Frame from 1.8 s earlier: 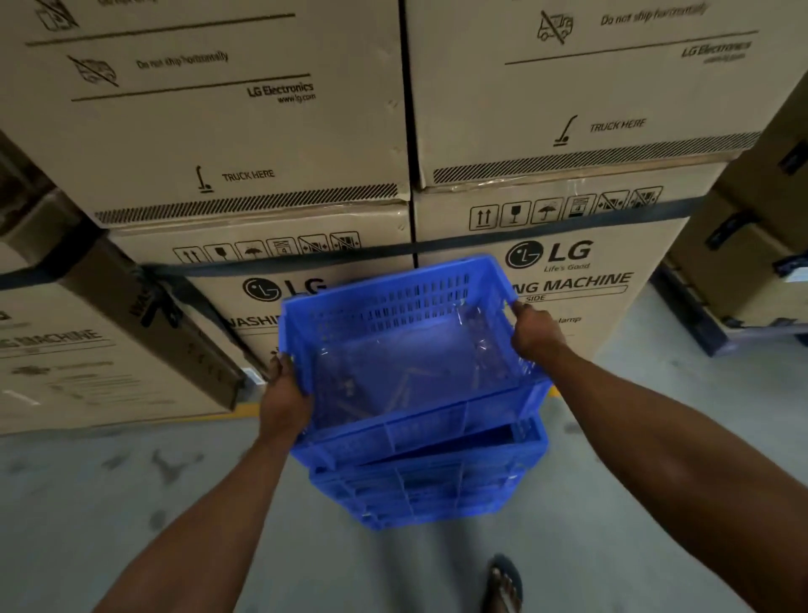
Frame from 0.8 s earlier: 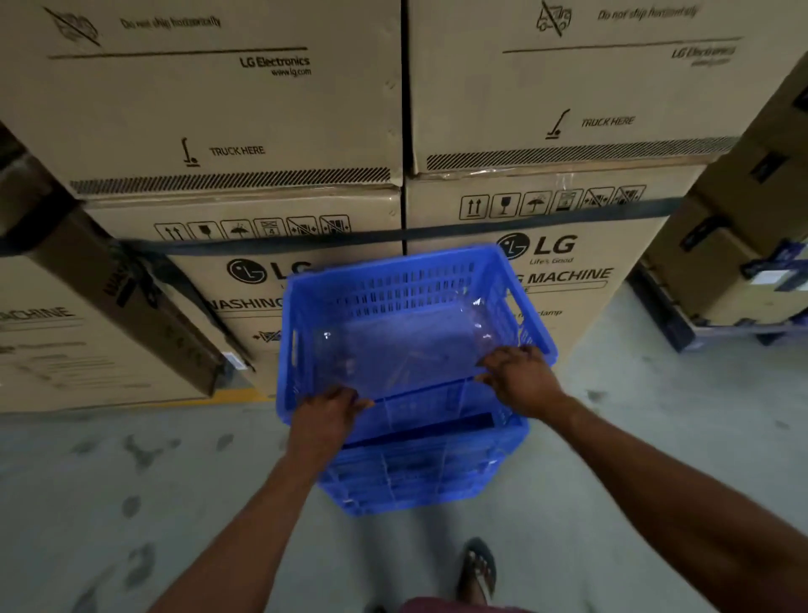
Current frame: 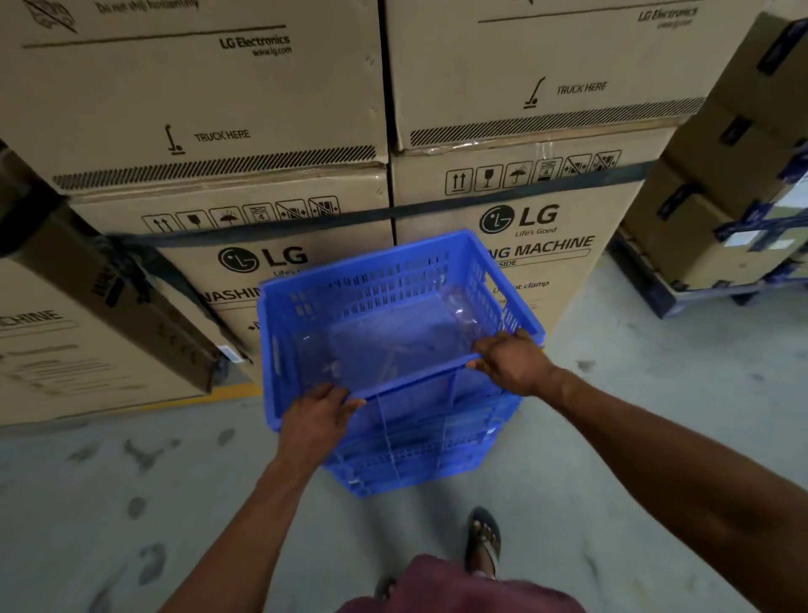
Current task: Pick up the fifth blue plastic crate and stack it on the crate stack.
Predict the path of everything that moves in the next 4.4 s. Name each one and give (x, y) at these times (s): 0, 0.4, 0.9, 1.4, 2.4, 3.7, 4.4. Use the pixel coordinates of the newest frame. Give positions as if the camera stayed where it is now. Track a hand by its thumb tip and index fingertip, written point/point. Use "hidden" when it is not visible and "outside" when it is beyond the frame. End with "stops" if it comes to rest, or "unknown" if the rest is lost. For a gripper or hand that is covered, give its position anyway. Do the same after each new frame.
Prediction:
blue plastic crate: (394, 344) (399, 328) (398, 337) (398, 338) (389, 356) (394, 358) (399, 359)
left hand: (358, 399)/(341, 402) (339, 363)/(329, 363) (349, 385)/(338, 381) (352, 395)/(338, 394) (395, 394)/(401, 383) (352, 415)/(361, 394) (376, 440)/(359, 390)
right hand: (467, 363)/(480, 358) (457, 367)/(471, 370) (466, 369)/(477, 364) (463, 370)/(476, 365) (468, 374)/(485, 386) (467, 398)/(459, 387) (479, 434)/(482, 387)

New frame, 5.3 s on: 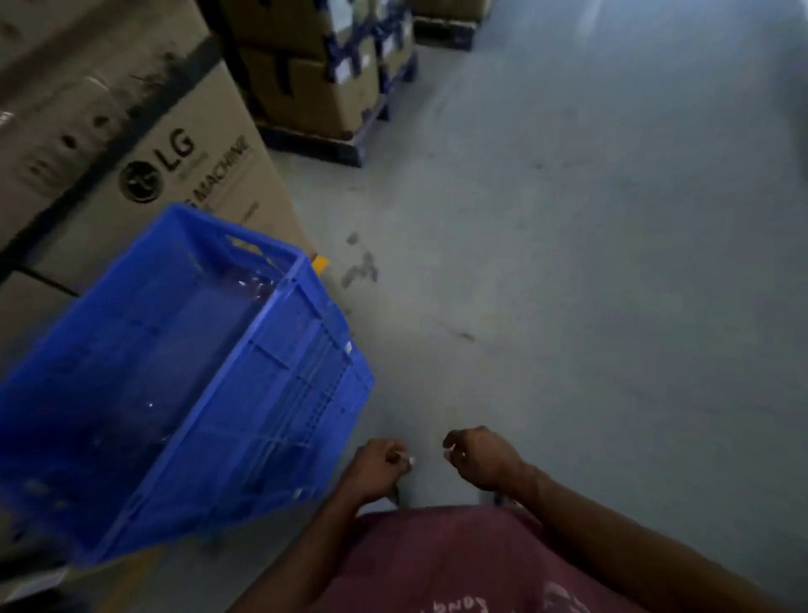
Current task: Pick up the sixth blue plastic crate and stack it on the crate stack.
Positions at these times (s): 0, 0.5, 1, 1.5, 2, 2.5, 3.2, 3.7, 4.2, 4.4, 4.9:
left hand: (408, 465)/(398, 472) (371, 435)/(368, 440) (585, 394)/(578, 395) (743, 300)/(745, 302) outside outside outside outside outside outside outside
right hand: (444, 452)/(445, 450) (499, 491)/(493, 487) (674, 438)/(668, 436) (790, 342)/(786, 344) outside outside outside outside outside outside outside

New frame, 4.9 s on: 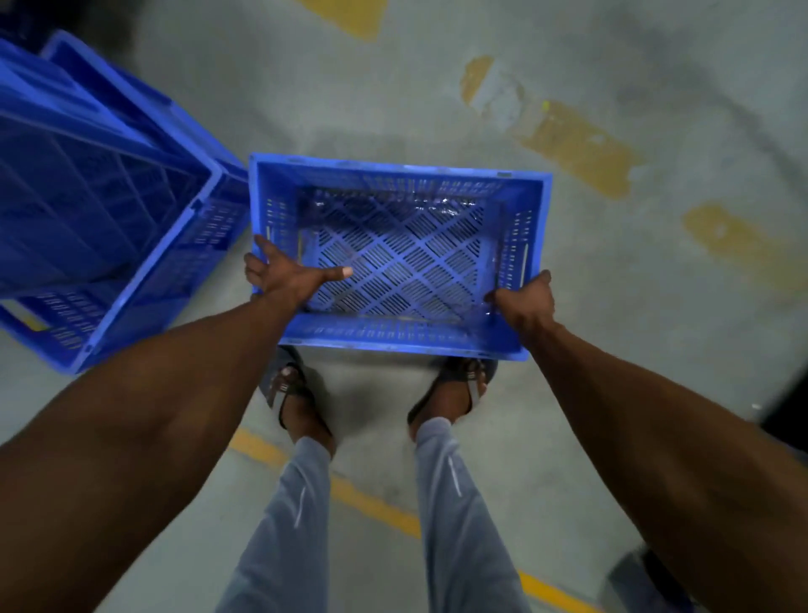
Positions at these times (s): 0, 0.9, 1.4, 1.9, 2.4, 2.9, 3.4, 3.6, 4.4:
blue plastic crate: (399, 257) (268, 244) outside outside outside outside outside outside outside
left hand: (350, 269)/(252, 238) outside unknown
right hand: (485, 294)/(531, 284) (656, 167)/outside unknown

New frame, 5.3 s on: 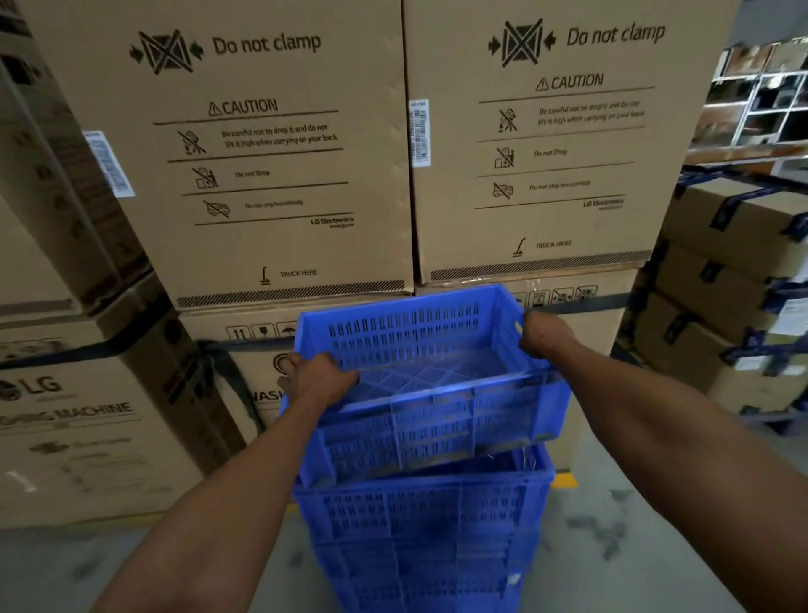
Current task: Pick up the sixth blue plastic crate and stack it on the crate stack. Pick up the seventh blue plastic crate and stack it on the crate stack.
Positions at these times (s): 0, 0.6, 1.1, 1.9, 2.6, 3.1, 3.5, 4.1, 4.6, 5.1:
blue plastic crate: (423, 383) (409, 373) (406, 366) (421, 391) (422, 396) (418, 399) (414, 402) (421, 402) (419, 406) (420, 410)
left hand: (362, 377)/(337, 375) (369, 373)/(351, 369) (369, 360)/(348, 398) (399, 403)/(355, 418) (426, 390)/(388, 425) (436, 409)/(399, 439) (431, 411)/(398, 417) (432, 427)/(406, 412) (436, 431)/(408, 404) (447, 552)/(453, 536)
right hand: (528, 342)/(531, 335) (518, 330)/(515, 328) (454, 364)/(464, 374) (470, 407)/(508, 402) (472, 401)/(506, 403) (475, 402)/(507, 408) (471, 405)/(498, 413) (477, 414)/(498, 403) (475, 419)/(492, 395) (479, 556)/(486, 530)

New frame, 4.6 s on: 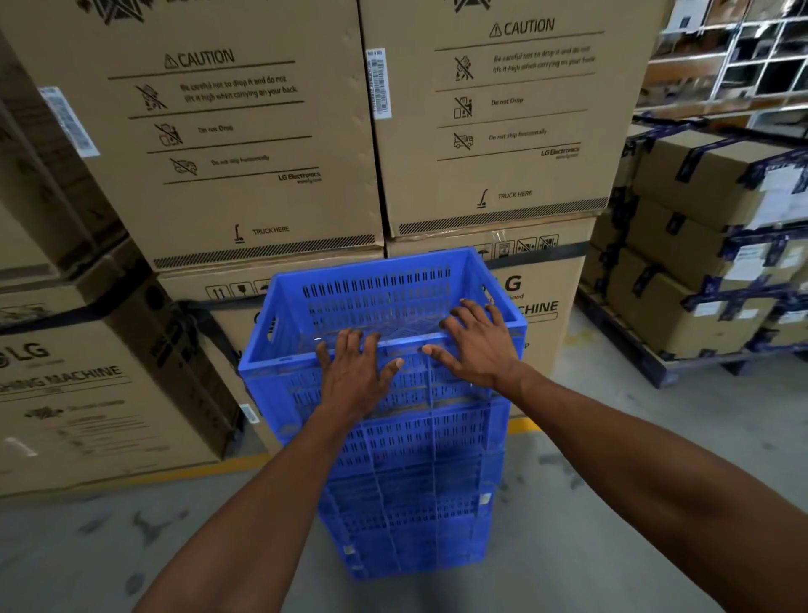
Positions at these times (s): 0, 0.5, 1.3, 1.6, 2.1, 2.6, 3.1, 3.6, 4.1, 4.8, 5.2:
blue plastic crate: (383, 339) (440, 391) stops
left hand: (397, 358)/(374, 340) (411, 461)/(417, 450) outside outside unknown
right hand: (431, 345)/(449, 328) (438, 461)/(445, 441) outside outside unknown

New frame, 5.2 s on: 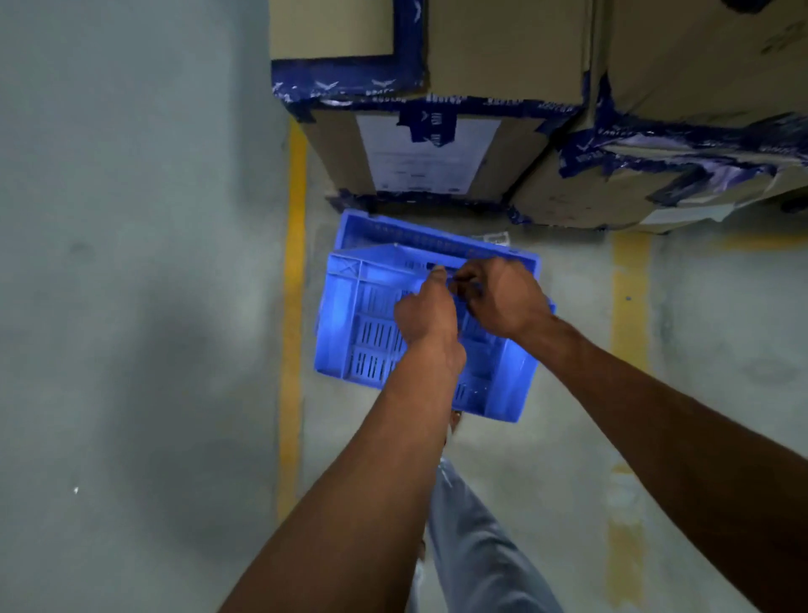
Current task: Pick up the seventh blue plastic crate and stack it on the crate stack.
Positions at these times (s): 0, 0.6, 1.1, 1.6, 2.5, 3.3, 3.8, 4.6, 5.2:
blue plastic crate: (429, 331) (374, 354) (351, 382) (346, 424) outside outside outside hidden hidden
left hand: (442, 260)/(440, 288) (256, 452)/(269, 454) (267, 472)/(231, 500) (224, 531)/(186, 599) unknown
right hand: (461, 285)/(458, 286) (284, 480)/(285, 474) (387, 357)/(412, 313) (347, 395)/(366, 356) unknown

